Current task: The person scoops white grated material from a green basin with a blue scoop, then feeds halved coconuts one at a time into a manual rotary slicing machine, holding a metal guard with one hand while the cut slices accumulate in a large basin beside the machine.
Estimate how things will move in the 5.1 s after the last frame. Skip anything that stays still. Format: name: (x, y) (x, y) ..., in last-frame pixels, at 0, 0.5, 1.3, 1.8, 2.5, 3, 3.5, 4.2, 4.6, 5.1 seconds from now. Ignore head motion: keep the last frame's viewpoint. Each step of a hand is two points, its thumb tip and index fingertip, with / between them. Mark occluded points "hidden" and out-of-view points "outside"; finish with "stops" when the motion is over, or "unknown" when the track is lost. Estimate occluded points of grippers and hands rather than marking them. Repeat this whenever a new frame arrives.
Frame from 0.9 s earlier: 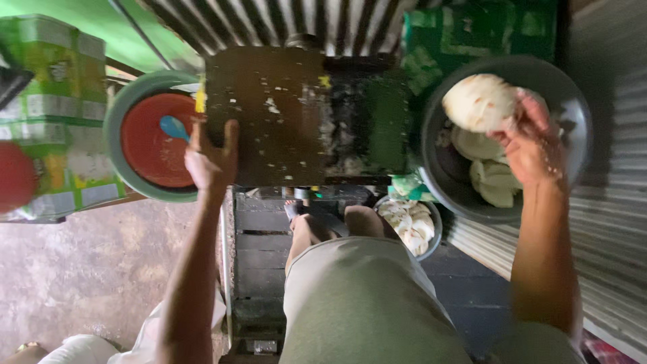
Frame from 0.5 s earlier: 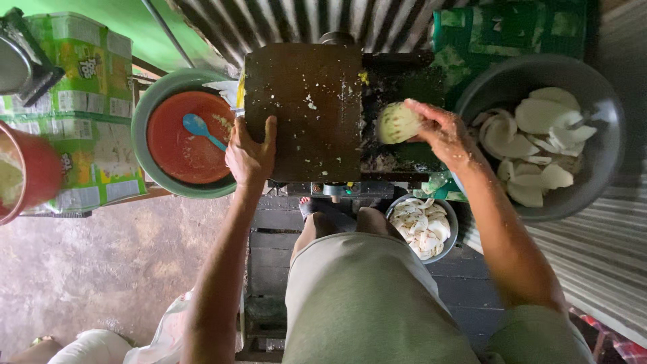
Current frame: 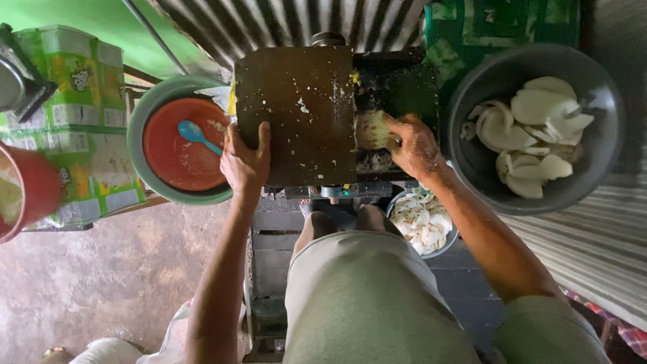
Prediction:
peeled coconut piece: (375, 130) (369, 133) (367, 130) (364, 126) (371, 141) (368, 133) (363, 103) (368, 113) (364, 124) (362, 124)
right hand: (388, 143)/(384, 117) (385, 151)/(378, 123) (383, 145)/(371, 120) (381, 138)/(377, 121) (387, 153)/(379, 129) (384, 146)/(372, 129) (376, 111)/(372, 94) (374, 118)/(380, 112) (374, 129)/(362, 115) (381, 130)/(375, 122)

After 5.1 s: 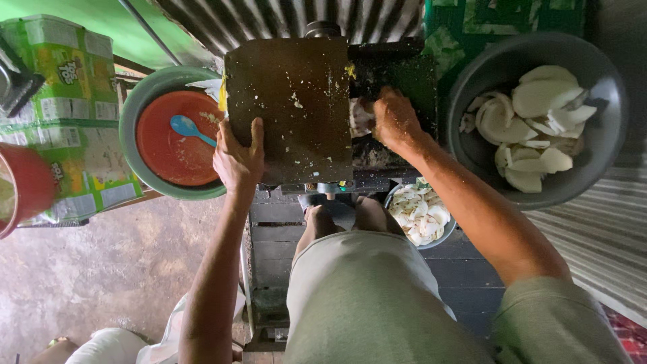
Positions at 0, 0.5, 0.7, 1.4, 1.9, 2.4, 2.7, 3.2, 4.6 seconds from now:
right hand: (382, 123)/(375, 114) (379, 122)/(374, 117) (375, 124)/(373, 116) (377, 128)/(368, 115) (377, 130)/(373, 130) (370, 133)/(375, 138) (362, 135)/(362, 126) (379, 118)/(373, 110) (352, 109)/(356, 118)

